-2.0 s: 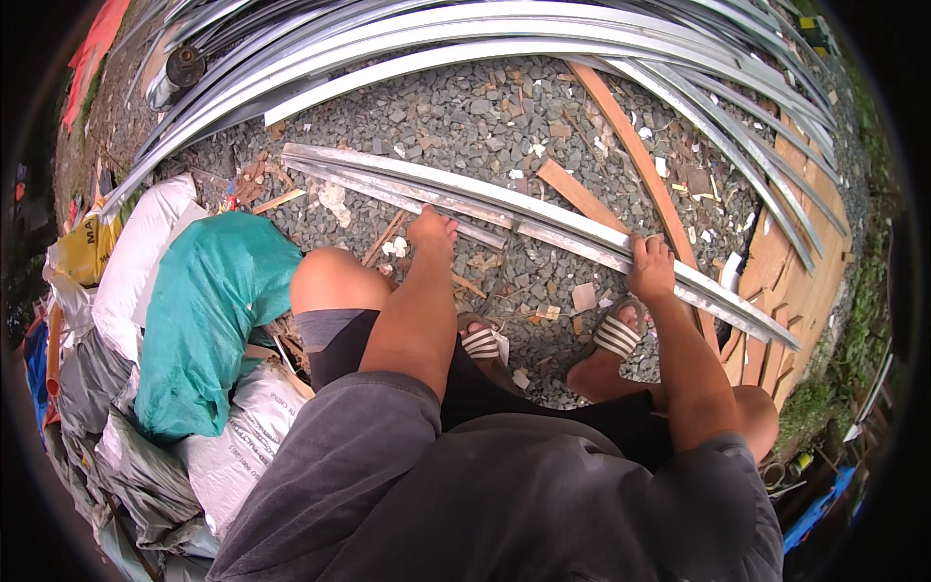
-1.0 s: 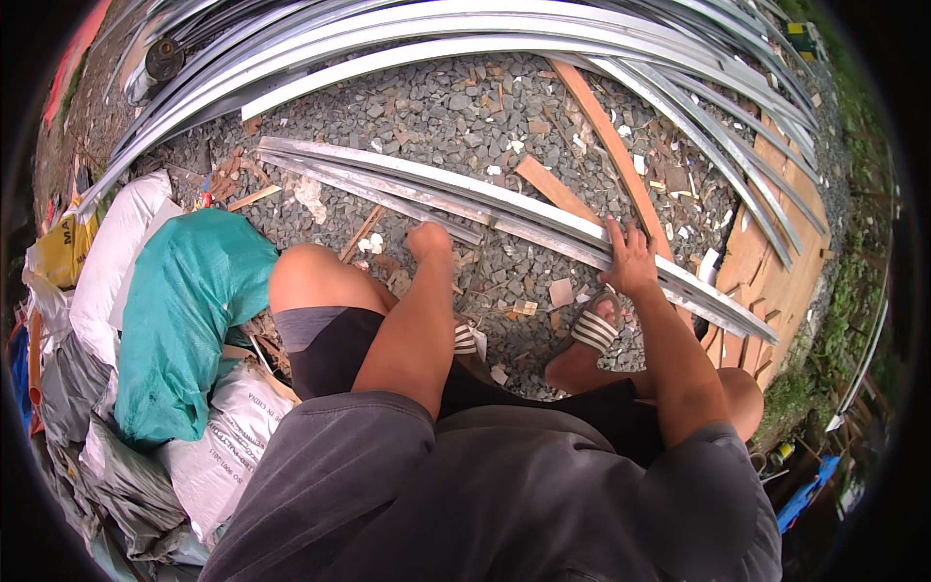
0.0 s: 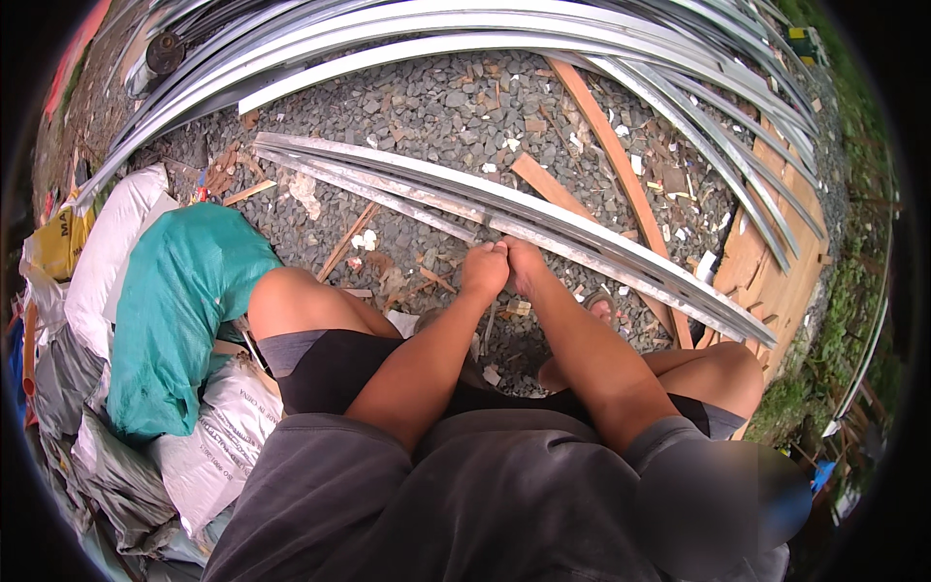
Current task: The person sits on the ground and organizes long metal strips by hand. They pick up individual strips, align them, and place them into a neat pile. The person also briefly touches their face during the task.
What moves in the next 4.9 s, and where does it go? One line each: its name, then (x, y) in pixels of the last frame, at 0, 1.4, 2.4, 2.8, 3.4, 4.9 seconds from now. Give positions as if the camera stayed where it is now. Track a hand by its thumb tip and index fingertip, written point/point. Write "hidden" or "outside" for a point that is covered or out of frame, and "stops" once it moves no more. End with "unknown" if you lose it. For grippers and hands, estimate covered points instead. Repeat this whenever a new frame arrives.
dark tie strap: (486, 227) (472, 228) (481, 235) (465, 232) (465, 233) (479, 238)
left hand: (498, 245)/(499, 256) (471, 249)/(468, 252) (448, 207)/(449, 217) (434, 198)/(432, 209) (434, 201)/(435, 207) (446, 214)/(449, 221)
right hand: (496, 236)/(494, 240) (501, 242)/(487, 224) (484, 257)/(493, 237) (466, 250)/(473, 221) (467, 245)/(471, 225) (477, 251)/(481, 249)

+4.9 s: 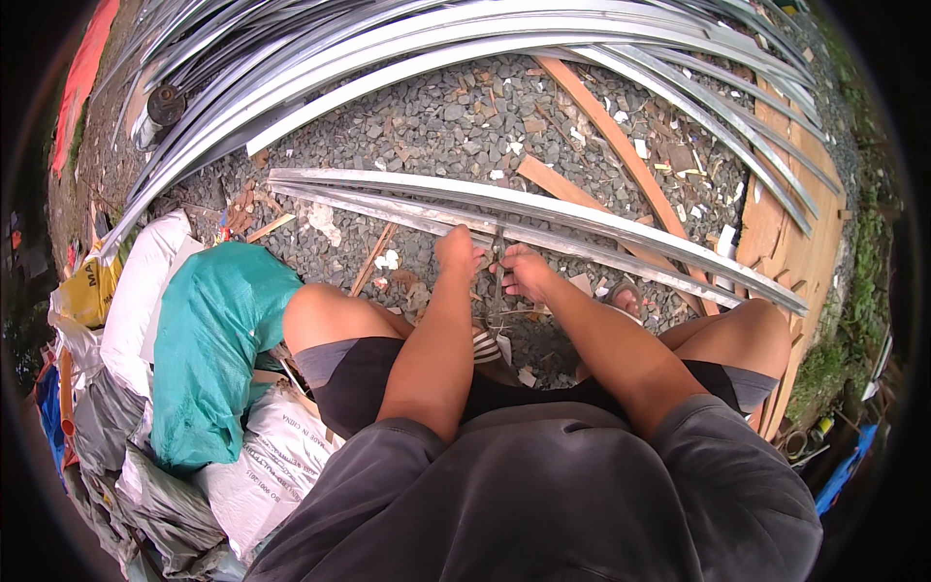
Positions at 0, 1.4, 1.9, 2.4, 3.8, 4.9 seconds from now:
stained silver metal channel: (512, 233) (518, 237) (521, 235) (531, 209) (540, 169) (534, 174)
short silver metal strip: (378, 210) (369, 232) (371, 233) (374, 223) (410, 109) (391, 125)
dark tie strap: (498, 244) (503, 248) (502, 226) (501, 202) (525, 168) (513, 183)
left hand: (463, 225)/(467, 231) (498, 234)/(491, 237) (498, 228)/(486, 225) (512, 213)/(503, 214) (514, 168)/(505, 167) (499, 162)/(486, 157)
right hand: (497, 257)/(501, 255) (513, 258)/(517, 255) (573, 231)/(541, 248) (573, 208)/(554, 229) (549, 168)/(552, 164) (554, 163)/(555, 155)

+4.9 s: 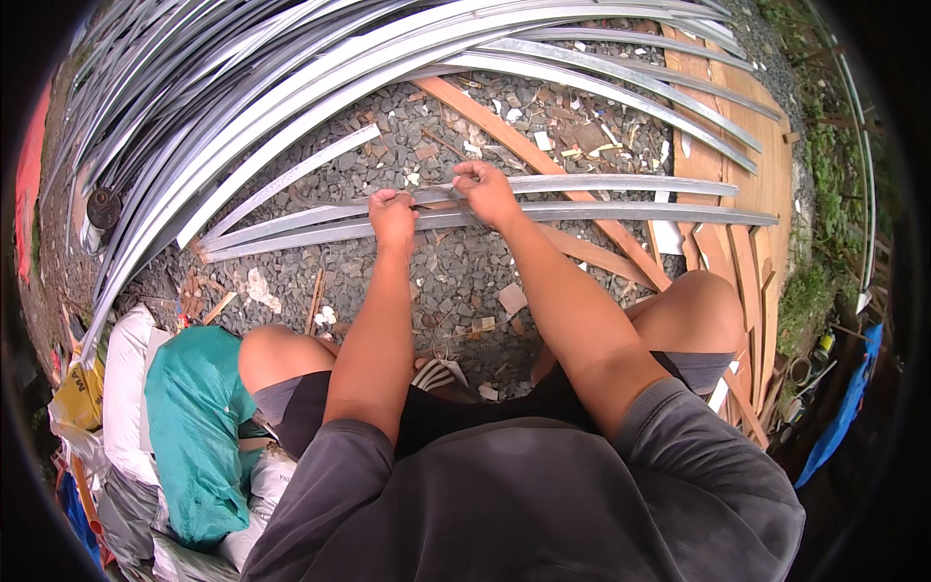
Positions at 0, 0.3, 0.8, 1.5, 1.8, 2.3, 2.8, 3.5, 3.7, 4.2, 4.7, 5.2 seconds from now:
short silver metal strip: (282, 179) (282, 179) (282, 179) (282, 179) (282, 179) (282, 179) (282, 179) (284, 224) (288, 225) (295, 220) (300, 215) (292, 211)
dark tie strap: (428, 205) (400, 200) (404, 202) (404, 202) (404, 202) (409, 201) (414, 201) (454, 198) (454, 209) (469, 265) (482, 317) hidden
left hand: (404, 191)/(391, 190) (404, 211)/(398, 219) (458, 242)/(439, 234) (411, 187)/(405, 192) (470, 179)/(455, 168) (456, 203)/(437, 201) (417, 225)/(423, 233) (452, 216)/(437, 208) (408, 183)/(381, 178) (486, 201)/(477, 209) (474, 317)/(455, 317) (365, 222)/(342, 172)
right hand: (455, 178)/(457, 168) (453, 176)/(456, 168) (458, 191)/(462, 171) (476, 202)/(474, 193) (471, 207)/(475, 189) (466, 210)/(470, 190) (464, 199)/(470, 189) (459, 184)/(463, 173) (458, 189)/(463, 178) (463, 186)/(469, 181) (471, 199)/(475, 190) (471, 211)/(472, 193)

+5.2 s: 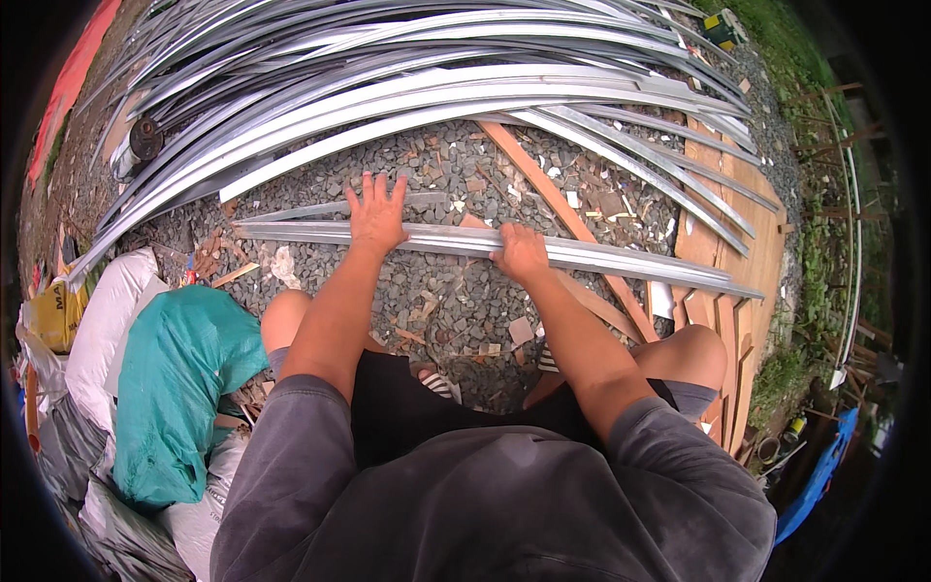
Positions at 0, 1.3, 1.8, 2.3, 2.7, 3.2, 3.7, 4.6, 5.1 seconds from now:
long silver metal channel: (480, 250) (526, 261) (558, 264) (542, 262) (498, 257) (484, 258) (524, 263) (588, 268) (588, 268)
stained silver metal channel: (470, 236) (521, 251) (554, 247) (538, 242) (496, 236) (480, 239) (524, 244) (594, 253) (594, 253)
short silver metal strip: (337, 208) (349, 243) hidden hidden hidden hidden hidden (457, 193) (457, 193)
dark tie strap: hidden hidden hidden (457, 345) (460, 360) (443, 361) (532, 316) (769, 272) (696, 238)
left hand: (406, 236)/(399, 185) (452, 264)/(477, 231) (521, 268)/(546, 229) (516, 259)/(531, 210) (472, 238)/(467, 204) (478, 223)/(470, 195) (525, 251)/(533, 232) (627, 178)/(613, 198) (605, 251)/(615, 193)
right hand: (499, 251)/(502, 235) (567, 270)/(560, 254) (605, 270)/(618, 243) (459, 359)/(468, 339) (475, 377)/(474, 370) (447, 383)/(450, 372) (530, 324)/(531, 321) (804, 300)/(792, 306) (726, 271)/(715, 255)

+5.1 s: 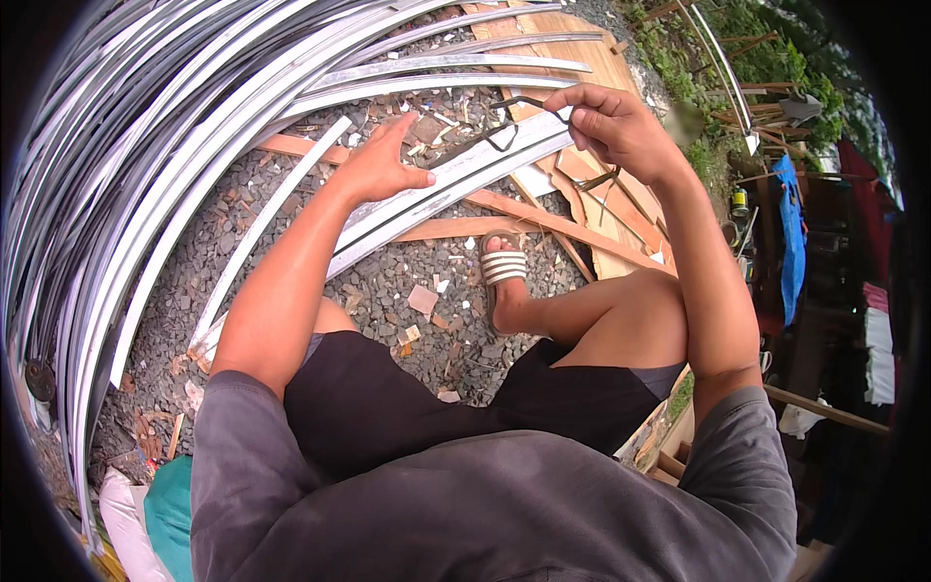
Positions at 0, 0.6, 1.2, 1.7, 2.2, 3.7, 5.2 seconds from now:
long silver metal channel: (412, 217) (412, 217) (412, 217) (412, 217) (412, 217) (413, 205) (403, 179)
stained silver metal channel: (399, 204) (399, 204) (399, 204) (399, 204) (399, 204) (404, 190) (395, 169)
dark tie strap: (516, 105) (583, 114) (602, 132) (508, 213) (491, 196) (538, 157) (502, 208)
left hand: (438, 179)/(415, 118) (477, 139)/(474, 165) (482, 210)/(474, 227) (505, 186)/(516, 207) (465, 179)/(450, 187) (375, 246)/(358, 203) (362, 204)/(361, 176)
right hand: (571, 116)/(550, 108) (654, 107)/(646, 98) (671, 94)/(656, 83) (526, 199)/(527, 195) (512, 194)/(506, 196) (558, 155)/(558, 158) (509, 208)/(518, 206)

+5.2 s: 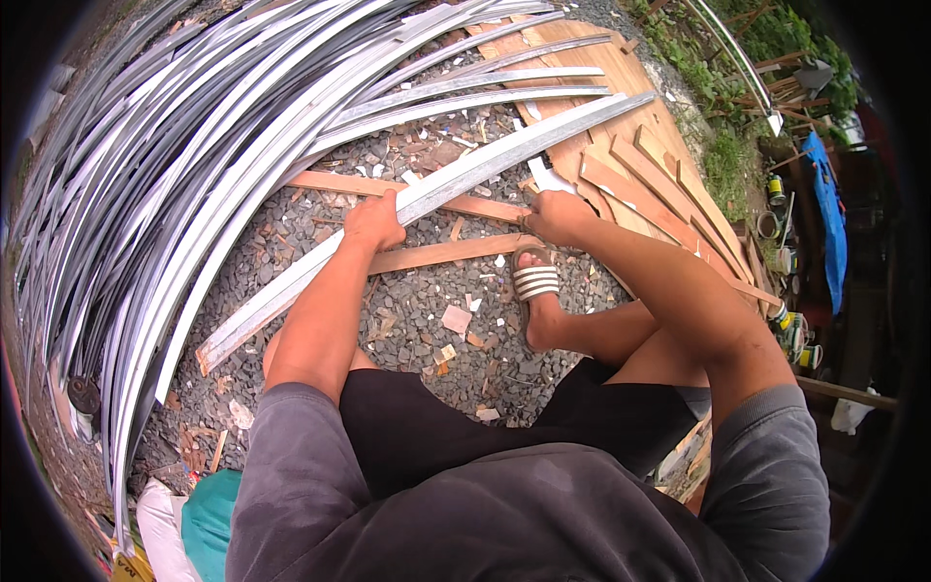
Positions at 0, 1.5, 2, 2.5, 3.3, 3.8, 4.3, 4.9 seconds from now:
long silver metal channel: (425, 204) (435, 246) (439, 250) (434, 248) (417, 217) (436, 239) (441, 245) (422, 225)
stained silver metal channel: (415, 195) (423, 230) (428, 233) (421, 233) (406, 204) (425, 224) (430, 230) (412, 214)
dark tie strap: (524, 223) hidden hidden hidden (367, 188) (428, 221) (401, 208) (405, 220)
left hand: (390, 230)/(387, 205) (422, 266)/(411, 216) (423, 274)/(414, 221) (414, 267)/(406, 216) (388, 237)/(385, 191) (410, 265)/(407, 215) (412, 272)/(420, 228) (394, 243)/(401, 215)
right hand: (530, 221)/(540, 219) (419, 225)/(400, 227) (427, 230)/(408, 231) (425, 232)/(395, 236) (440, 259)/(446, 255) (416, 181)/(412, 179) (394, 206)/(387, 210) (455, 263)/(456, 264)

